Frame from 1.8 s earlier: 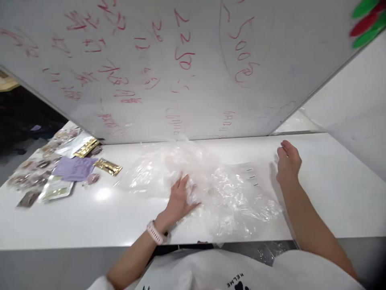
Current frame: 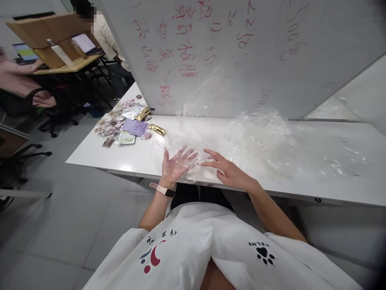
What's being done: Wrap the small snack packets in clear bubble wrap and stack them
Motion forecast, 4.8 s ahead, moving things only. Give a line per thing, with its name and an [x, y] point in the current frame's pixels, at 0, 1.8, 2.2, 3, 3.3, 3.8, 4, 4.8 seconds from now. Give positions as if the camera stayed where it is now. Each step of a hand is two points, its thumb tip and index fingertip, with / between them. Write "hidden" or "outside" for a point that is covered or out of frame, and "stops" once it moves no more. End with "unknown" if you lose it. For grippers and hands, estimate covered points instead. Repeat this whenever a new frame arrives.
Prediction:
clear plastic wrap sheet: [193, 145] [207, 142] [208, 156] [198, 145] [201, 157] [206, 159] [207, 151] [192, 152]
pile of clear plastic wrap: [277, 149] hidden hidden [305, 157] stops
left hand: [168, 147]/[189, 146] [151, 148]/[148, 146] [149, 166]/[143, 166] [146, 150]/[140, 144] [150, 163]/[144, 157] [193, 157]/[196, 150] [190, 141]/[186, 134] [156, 134]/[157, 128]

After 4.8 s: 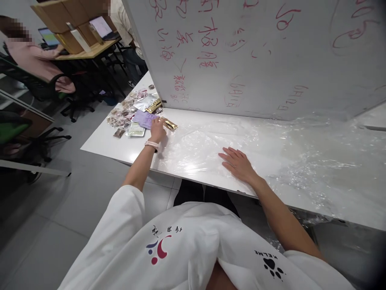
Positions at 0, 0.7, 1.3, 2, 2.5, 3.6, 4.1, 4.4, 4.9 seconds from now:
gold snack packets: [169, 125] [156, 102] [163, 103] [217, 149] [221, 151] [213, 154] [213, 151] [213, 160] [213, 158]
clear plastic wrap sheet: [202, 150] [203, 147] [202, 144] [217, 144] [217, 148] [215, 144] [214, 143] [214, 154] [214, 154]
left hand: [166, 127]/[167, 120] [154, 105]/[153, 102] [159, 113]/[159, 108] [216, 151]/[209, 146] [227, 162]/[224, 143] [186, 139]/[188, 138] [204, 154]/[207, 148] [204, 156]/[201, 154] [206, 156]/[205, 154]
right hand: [223, 162]/[217, 155] [227, 160]/[221, 152] [227, 160]/[222, 153] [237, 159]/[229, 149] [241, 155]/[235, 150] [250, 141]/[249, 144] [224, 157]/[218, 150] [225, 159]/[225, 154] [221, 158]/[216, 155]

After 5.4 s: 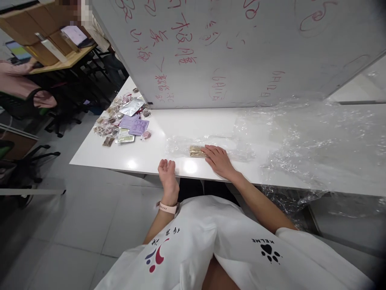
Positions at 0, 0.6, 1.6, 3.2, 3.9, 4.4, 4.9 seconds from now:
gold snack packets: [201, 151] [208, 152] [214, 151] [206, 134] [261, 116] outside [340, 98]
clear plastic wrap sheet: [205, 147] [217, 146] [220, 148] [206, 134] [261, 116] outside [340, 98]
left hand: [173, 159]/[167, 157] [209, 148]/[208, 141] [210, 153]/[212, 145] [202, 141]/[208, 136] [196, 135]/[193, 129] [200, 136]/[198, 132] [200, 136]/[200, 132]
right hand: [207, 157]/[201, 149] [210, 156]/[204, 155] [229, 158]/[227, 153] [210, 132]/[209, 133] [265, 117]/[262, 123] outside [355, 78]/[356, 87]

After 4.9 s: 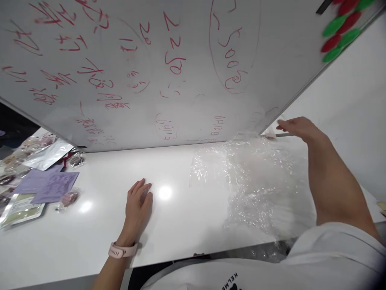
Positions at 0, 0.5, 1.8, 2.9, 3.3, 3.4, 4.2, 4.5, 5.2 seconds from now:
purple snack packets: [48, 184] [48, 184] [48, 184] [57, 184] [48, 181] [50, 181] [170, 219] [169, 218] [161, 245]
clear plastic wrap sheet: hidden [239, 116] [144, 220] [146, 205] [145, 205] [144, 205] [164, 205] [168, 201] [159, 204]
left hand: [150, 192]/[151, 185] [159, 201]/[154, 184] [67, 240]/[61, 231] [64, 185]/[54, 188] [38, 180]/[32, 183] [39, 181]/[32, 184] [162, 210]/[162, 206] [161, 208]/[160, 204] unknown
right hand: [274, 124]/[277, 130] [303, 38]/[284, 44] [181, 168]/[182, 168] [172, 226]/[161, 217] [172, 226]/[161, 217] [172, 226]/[161, 217] [201, 263]/[204, 247] [212, 267]/[214, 258] [152, 245]/[150, 224]

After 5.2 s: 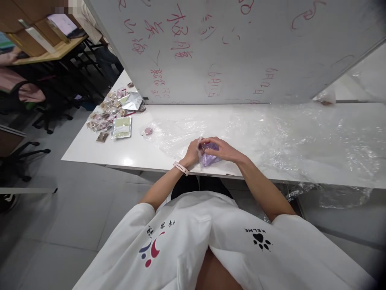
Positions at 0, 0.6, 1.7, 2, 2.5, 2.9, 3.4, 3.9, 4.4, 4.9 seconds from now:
purple snack packets: [209, 154] [203, 155] [204, 148] [204, 149] [199, 141] [200, 141] [198, 150] [198, 150] [186, 161] [186, 163]
clear plastic wrap sheet: [202, 141] [199, 141] [200, 138] [204, 139] [201, 139] [201, 139] [203, 143] [191, 145] [169, 155] [172, 157]
right hand: [205, 151]/[200, 145] [205, 169]/[196, 147] [206, 142]/[206, 139] [231, 141]/[227, 139] [206, 146]/[203, 134] [207, 146]/[203, 136] [250, 119]/[249, 122] [206, 151]/[202, 144] [188, 166]/[180, 160] [187, 177]/[181, 162]

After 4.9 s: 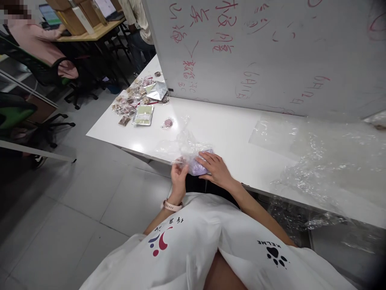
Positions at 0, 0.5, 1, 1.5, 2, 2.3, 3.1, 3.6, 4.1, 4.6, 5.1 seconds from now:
purple snack packets: [202, 163] [210, 171] [214, 158] [209, 159] [212, 156] [212, 152] outside outside stops
clear plastic wrap sheet: [188, 153] [208, 158] [214, 156] [211, 156] [212, 156] [212, 152] outside outside stops
clear plastic wrap sheet: hidden hidden hidden hidden hidden hidden hidden hidden [374, 81] [222, 153] [226, 151]
left hand: [189, 165]/[186, 160] [205, 179]/[218, 166] [216, 152]/[210, 147] [213, 143]/[209, 130] [211, 162]/[215, 153] [214, 153]/[215, 148] [203, 153]/[205, 148] [202, 153]/[204, 149] [209, 143]/[216, 140] [176, 137]/[180, 139] [189, 126]/[196, 121]
right hand: [200, 176]/[196, 160] [214, 176]/[206, 170] [218, 151]/[223, 142] [205, 173]/[206, 156] [208, 162]/[211, 144] [215, 156]/[212, 150] outside [354, 143]/[366, 140] [272, 120]/[261, 121] [247, 165]/[250, 156] [267, 157]/[268, 167]

